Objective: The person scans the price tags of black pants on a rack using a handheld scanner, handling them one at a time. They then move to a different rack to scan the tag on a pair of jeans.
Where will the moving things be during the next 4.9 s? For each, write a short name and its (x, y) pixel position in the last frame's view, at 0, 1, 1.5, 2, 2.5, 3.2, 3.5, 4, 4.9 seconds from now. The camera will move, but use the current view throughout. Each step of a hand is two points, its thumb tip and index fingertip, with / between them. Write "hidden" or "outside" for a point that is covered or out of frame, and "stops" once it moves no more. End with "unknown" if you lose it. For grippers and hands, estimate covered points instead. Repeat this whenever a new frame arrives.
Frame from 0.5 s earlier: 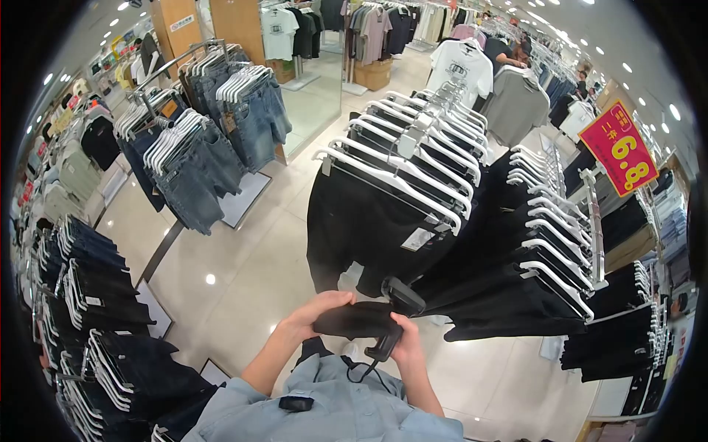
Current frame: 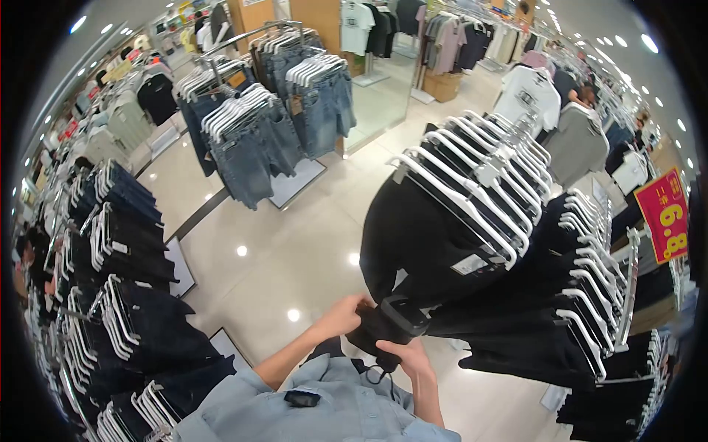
black handheld barcode scanner: (402, 322) (391, 300) (375, 277) (329, 238) (288, 224) (264, 142) (275, 128) (278, 137) (275, 119)
black pants on white hanger: (415, 245) (415, 256) (425, 253) (438, 247) (428, 228) (429, 201) (429, 201) (429, 201) hidden
left hand: (351, 315)/(370, 304) (358, 312)/(362, 304) (343, 286)/(348, 283) (302, 257)/(304, 254) (270, 245)/(271, 240) (242, 182)/(243, 185) (238, 165)/(239, 169) (236, 165)/(232, 169) (243, 114)/(236, 103)
right hand: (379, 341)/(385, 315) (379, 316)/(377, 306) (359, 290)/(370, 279) (317, 256)/(325, 244) (280, 242)/(287, 235) (256, 148)/(260, 153) (268, 134)/(271, 137) (273, 141)/(275, 145) (266, 124)/(270, 127)

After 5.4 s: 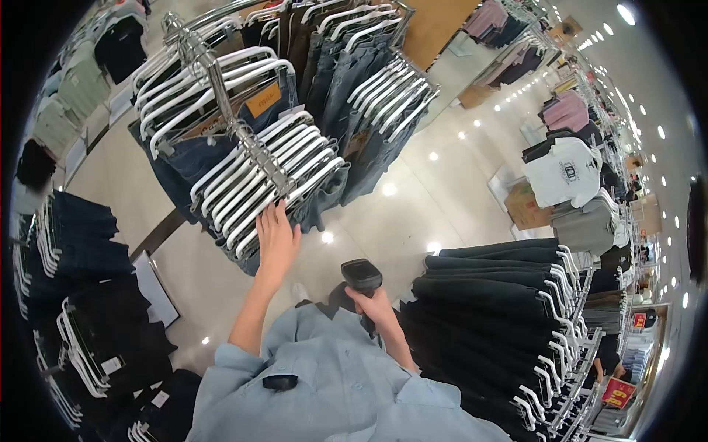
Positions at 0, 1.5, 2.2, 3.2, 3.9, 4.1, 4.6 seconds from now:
black handheld barcode scanner: (362, 278) (479, 230) (496, 228) (475, 150) (444, 133) stops
blue denim shorts on white hanger: (395, 147) (395, 147) (395, 147) (410, 136) (396, 149) stops
left hand: (295, 226)/(280, 201) (422, 193)/(419, 156) (431, 126)/(422, 111) (429, 103)/(427, 119) (400, 158)/(396, 159) (408, 163)/(399, 161) (388, 166)/(391, 178)
right hand: (347, 288)/(354, 296) (472, 235)/(471, 238) (489, 229)/(487, 232) (467, 151)/(468, 156) (439, 136)/(441, 143) stops

